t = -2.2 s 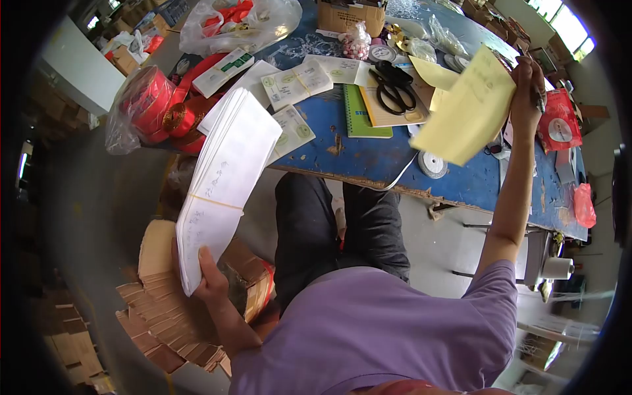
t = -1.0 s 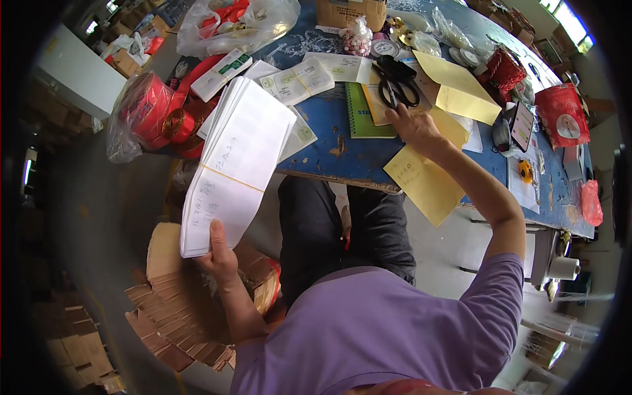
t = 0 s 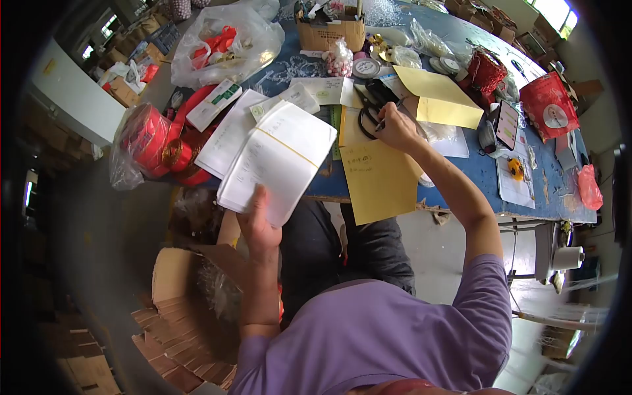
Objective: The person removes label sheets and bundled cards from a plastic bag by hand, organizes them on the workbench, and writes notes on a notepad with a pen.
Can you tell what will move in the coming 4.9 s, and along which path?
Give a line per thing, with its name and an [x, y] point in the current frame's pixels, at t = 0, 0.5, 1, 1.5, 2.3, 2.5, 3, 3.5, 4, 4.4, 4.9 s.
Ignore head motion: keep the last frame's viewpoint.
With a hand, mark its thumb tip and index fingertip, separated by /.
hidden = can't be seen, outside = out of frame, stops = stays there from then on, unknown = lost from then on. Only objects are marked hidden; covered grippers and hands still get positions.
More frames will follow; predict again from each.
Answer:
rubber-banded stack of white label sheets: [279, 160] [265, 177] [267, 184] [294, 159] stops
yellow note sheet with handwriting: [380, 178] [381, 143] [370, 126] stops
black pen: [387, 117] [404, 73] [387, 65] [417, 88] [387, 124] [387, 124] [388, 125] [387, 125] [387, 125] [386, 126] [382, 126]
black scissors: [370, 115] [381, 84] [376, 72] [378, 80] stops
left hand: [259, 188]/[251, 168] [248, 207]/[240, 189] [253, 212]/[239, 189] [268, 181]/[265, 170] [266, 182]/[258, 172] stops
right hand: [378, 131]/[385, 114] [389, 94]/[394, 83] [374, 76]/[380, 69] [400, 77]/[390, 72] [370, 125]/[372, 126] [370, 125]/[372, 126] [371, 125]/[372, 125] [371, 126]/[372, 126] [370, 125]/[371, 126] [367, 128]/[371, 129] [365, 131]/[368, 131]

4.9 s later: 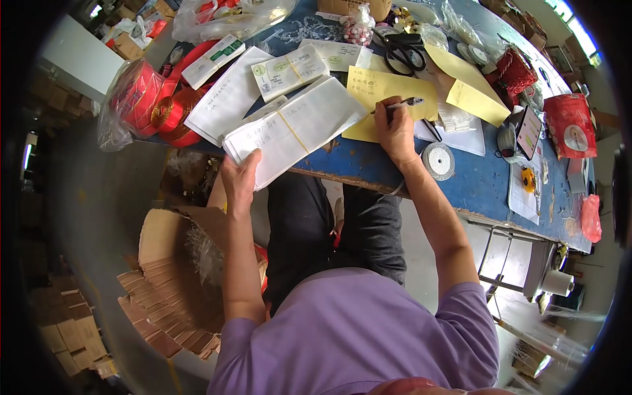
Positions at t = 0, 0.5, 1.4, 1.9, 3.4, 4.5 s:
black pen: [398, 105] [399, 106] [400, 105] [410, 108] [408, 107] [401, 117]
right hand: [378, 107]/[382, 107] [378, 108]/[382, 107] [378, 106]/[382, 106] [389, 105]/[392, 106] [388, 106]/[390, 107] [390, 109]/[392, 94]

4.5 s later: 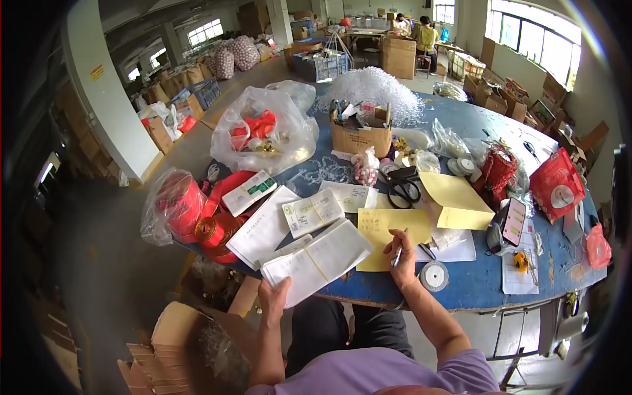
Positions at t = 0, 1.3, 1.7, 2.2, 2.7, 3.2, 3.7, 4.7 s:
rubber-banded stack of white label sheets: [316, 263] [250, 208] [166, 179] [172, 194] stops
left hand: [288, 278]/[284, 266] [212, 240]/[209, 229] [151, 207]/[148, 204] [151, 214]/[157, 212] [216, 269]/[223, 276] [290, 315]/[270, 302] [336, 357]/[329, 346] [308, 291]/[311, 289]

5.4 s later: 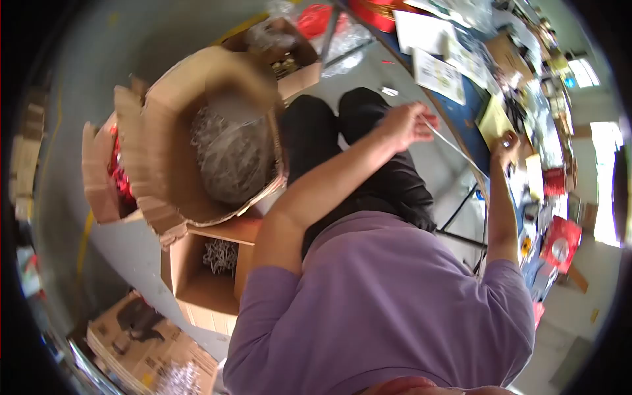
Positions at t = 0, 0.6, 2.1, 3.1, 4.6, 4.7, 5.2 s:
black pen: [507, 143] [504, 144] [522, 217] [516, 236] [525, 245] [528, 259] [555, 268]
spool of thin white ribbon: [504, 189] [504, 189] [504, 189] [504, 189] [523, 241] [527, 255] [554, 264]
left hand: [423, 103]/[430, 113] [434, 37]/[444, 45] [499, 117]/[493, 136] [270, 24]/[271, 35] [494, 86]/[498, 107] [503, 98]/[507, 118] [529, 182]/[520, 203]
right hand: [504, 135]/[508, 131] [509, 132]/[509, 134] [523, 198]/[524, 201] [523, 233]/[522, 232] [526, 235]/[535, 244] [529, 249]/[537, 260] [555, 258]/[562, 267]

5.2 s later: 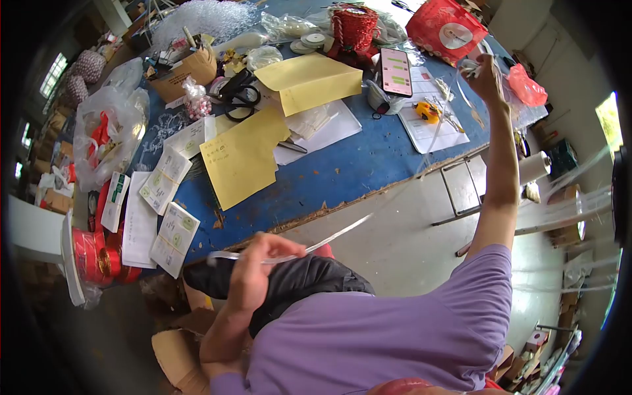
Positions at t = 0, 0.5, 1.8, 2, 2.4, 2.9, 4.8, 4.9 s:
black pen: [476, 70] hidden [281, 153] [255, 149] [244, 157] [253, 154] stops
left hand: [255, 234]/[290, 248] [271, 186]/[312, 198] [234, 230]/[233, 217] [245, 202]/[239, 183] [241, 202]/[230, 188] [190, 250]/[174, 243] [165, 259]/[161, 255] [163, 259]/[161, 256]
right hand: [461, 67]/[479, 57] [429, 73]/[430, 55] [258, 151]/[254, 141] [241, 147]/[237, 155] [234, 152]/[234, 160] [241, 151]/[241, 160] stops

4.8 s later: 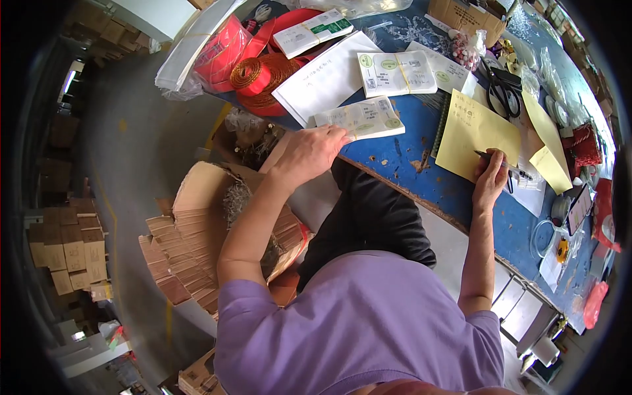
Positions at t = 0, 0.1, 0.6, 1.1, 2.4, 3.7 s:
left hand: [344, 141]/[341, 133] [343, 139]/[340, 133] [347, 155]/[343, 138] [348, 159]/[342, 144] [374, 379]/[451, 374] [461, 194]/[468, 165]

